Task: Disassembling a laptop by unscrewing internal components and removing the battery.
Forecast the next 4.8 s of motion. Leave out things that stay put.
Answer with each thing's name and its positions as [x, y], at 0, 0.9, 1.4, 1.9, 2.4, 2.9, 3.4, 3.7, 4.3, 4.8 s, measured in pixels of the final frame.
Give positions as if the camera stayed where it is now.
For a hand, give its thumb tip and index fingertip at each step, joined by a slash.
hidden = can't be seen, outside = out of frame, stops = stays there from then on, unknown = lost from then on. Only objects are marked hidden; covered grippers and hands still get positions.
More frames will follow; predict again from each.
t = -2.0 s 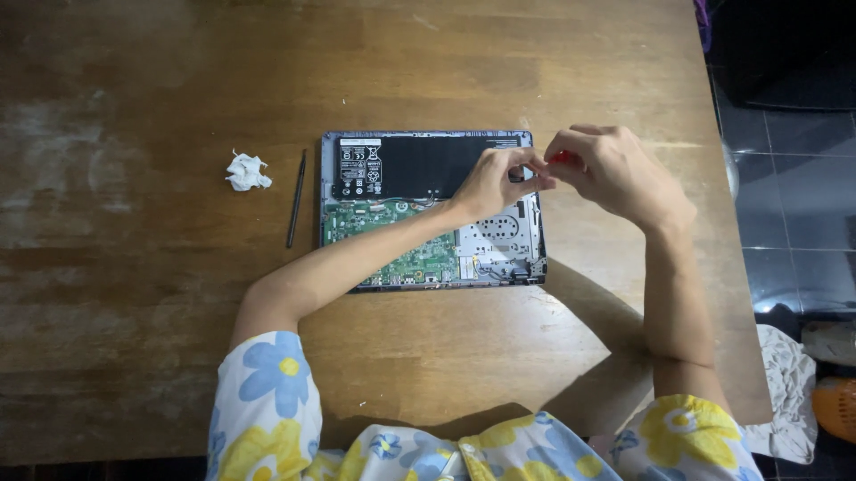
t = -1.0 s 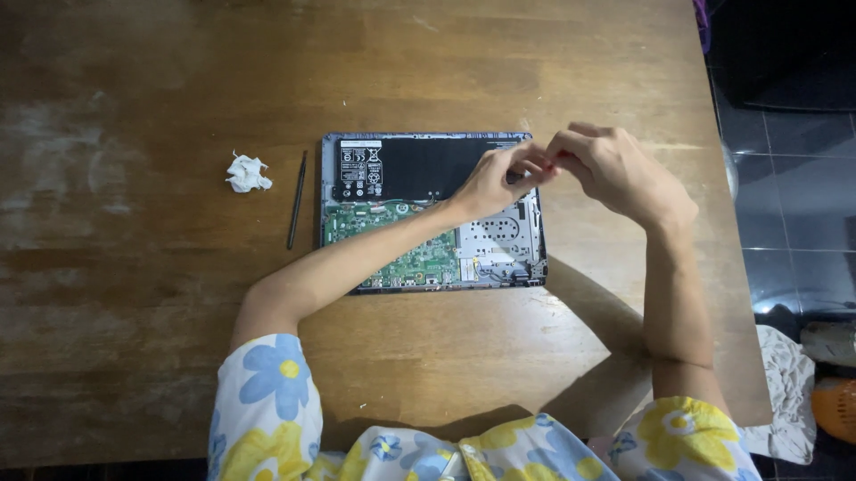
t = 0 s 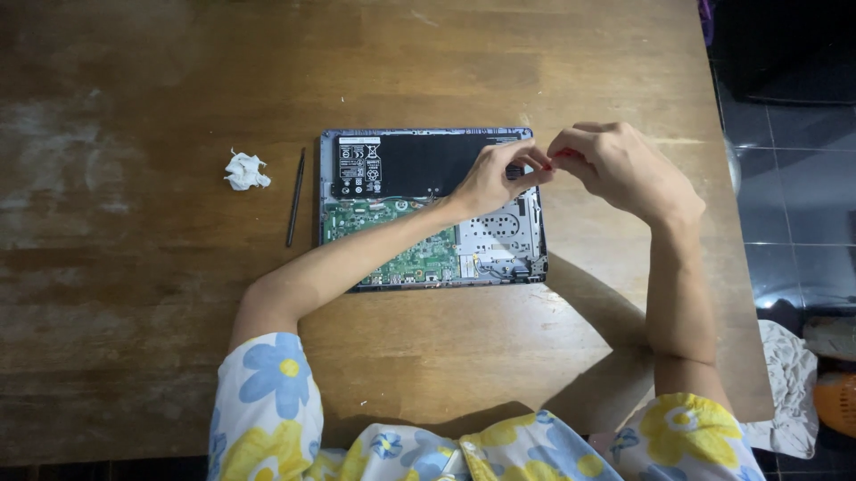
red-handled screwdriver: [552, 162] [555, 162] [555, 161] [563, 142] [566, 126] [559, 132] [572, 130] [553, 154] [562, 189] [560, 191]
left hand: [556, 177]/[551, 167] [555, 174]/[551, 164] [553, 173]/[546, 165] [526, 122]/[539, 104] [506, 166]/[508, 144] [498, 156]/[498, 147] [502, 147]/[502, 142] [538, 162]/[545, 149] [557, 204]/[564, 197] [555, 202]/[560, 196]
right hand: [556, 165]/[563, 164] [558, 168]/[555, 166] [550, 175]/[547, 162] [576, 132]/[578, 127] [578, 115]/[597, 110] [571, 125]/[589, 118] [576, 125]/[600, 116] [563, 149]/[579, 144] [571, 193]/[577, 186] [571, 195]/[578, 189]

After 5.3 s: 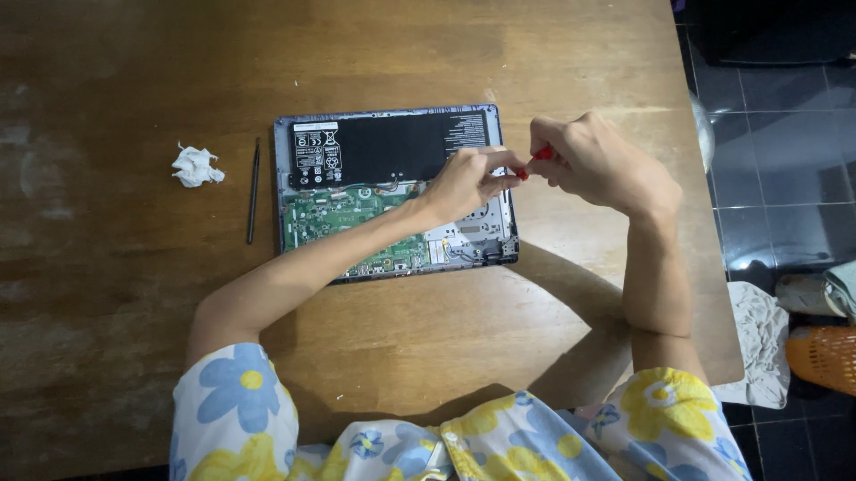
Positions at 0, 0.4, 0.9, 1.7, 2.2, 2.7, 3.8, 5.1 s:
left hand: [524, 179]/[525, 173] [522, 179]/[525, 174] [520, 182]/[527, 176] [533, 171]/[541, 167] [530, 173]/[541, 166] [533, 178]/[542, 165] [534, 182]/[536, 168] [530, 175]/[536, 162]

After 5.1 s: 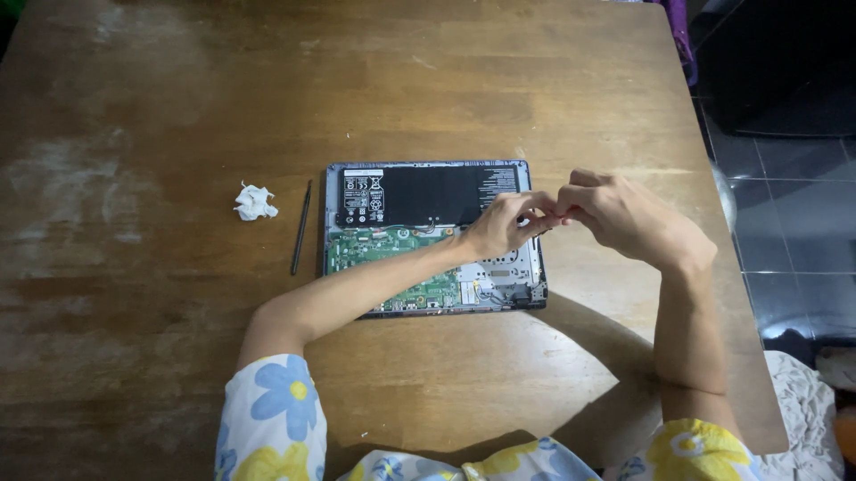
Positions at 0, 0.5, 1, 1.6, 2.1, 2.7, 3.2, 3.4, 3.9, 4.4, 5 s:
red-handled screwdriver: [564, 218] [559, 215] [556, 216] [559, 218] [561, 214] [558, 211] [571, 168] [559, 159] [522, 174] [472, 163] [394, 199]
left hand: [559, 226]/[565, 214] [560, 227]/[562, 217] [561, 234]/[557, 217] [560, 227]/[564, 217] [562, 227]/[563, 217] [562, 223]/[566, 217] [531, 174]/[549, 171] [506, 184]/[515, 169] [473, 170]/[476, 166] [399, 168]/[413, 159] [373, 231]/[370, 227]
right hand: [566, 211]/[564, 220] [559, 215]/[558, 207] [557, 218]/[562, 221] [568, 210]/[567, 222] [557, 218]/[564, 216] [558, 208]/[566, 215] [593, 160]/[591, 159] [584, 147]/[584, 143] [542, 168]/[538, 163] [501, 156]/[496, 159] [388, 229]/[386, 223]

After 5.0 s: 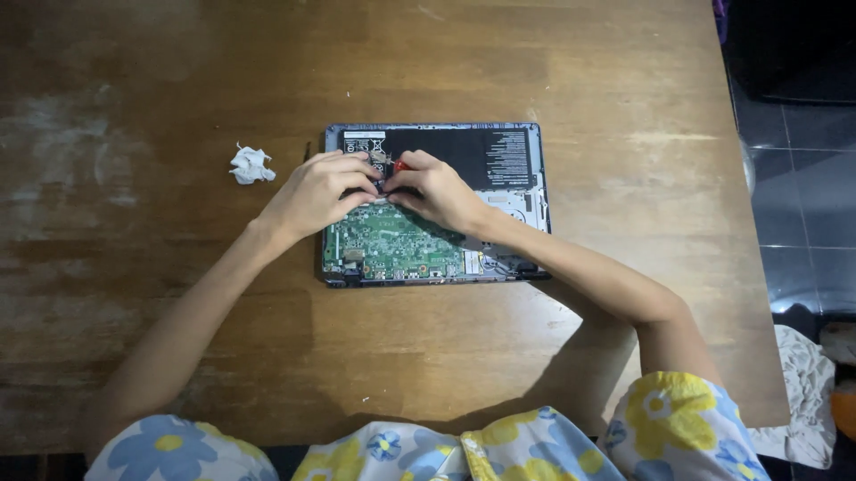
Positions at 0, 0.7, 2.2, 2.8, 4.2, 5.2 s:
red-handled screwdriver: [396, 164] [396, 161] [490, 132] [514, 129] [528, 107] [532, 116]
black laptop battery: [436, 156] [436, 156] [436, 156] [433, 160] [421, 135] [420, 141]
crumpled white tissue: [250, 164] [250, 164] [250, 164] [250, 164] [257, 170] [356, 95]
thin black pry tool: [308, 151] [308, 151] [308, 151] [308, 151] [308, 151] [335, 111]
left hand: [374, 199]/[371, 195] [376, 199]/[375, 196] [392, 169]/[394, 157] [390, 195]/[396, 145] [314, 193]/[267, 151] [360, 116]/[368, 72]
right hand: [390, 196]/[388, 190] [393, 199]/[393, 190] [476, 209]/[472, 141] [497, 200]/[497, 136] [511, 133]/[510, 126] [522, 131]/[512, 132]

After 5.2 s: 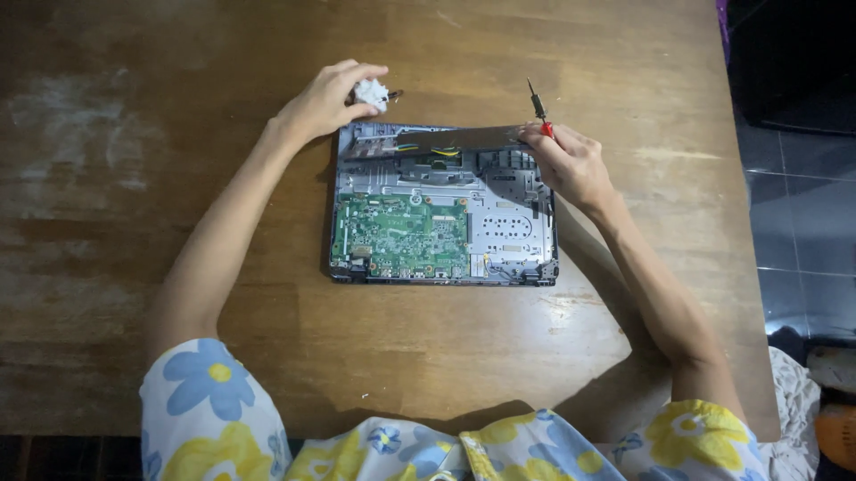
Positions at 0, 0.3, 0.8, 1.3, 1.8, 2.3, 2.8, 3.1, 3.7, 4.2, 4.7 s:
red-handled screwdriver: [544, 124] [527, 142] [540, 99] [532, 111] [552, 117] [527, 146] [471, 146] [443, 146] [439, 145] [421, 134] [408, 136]
black laptop battery: [436, 142] [424, 168] [326, 155] [277, 182] [280, 180] stops
left hand: [374, 114]/[384, 72] [391, 108]/[404, 108] [307, 136]/[299, 136] [249, 175]/[249, 181] [266, 177]/[243, 165] [331, 165]/[324, 135] [414, 166]/[415, 162] [417, 162]/[417, 158] [417, 162]/[417, 159] [414, 172]/[408, 166] [422, 171]/[410, 167]
right hand: [534, 138]/[524, 139] [511, 151]/[505, 151] [533, 113]/[500, 104] [524, 130]/[497, 113] [555, 149]/[529, 110] [510, 148]/[503, 106] [449, 154]/[453, 150] [427, 152]/[430, 148] [423, 153]/[427, 150] [410, 160]/[417, 150] [397, 162]/[402, 143]

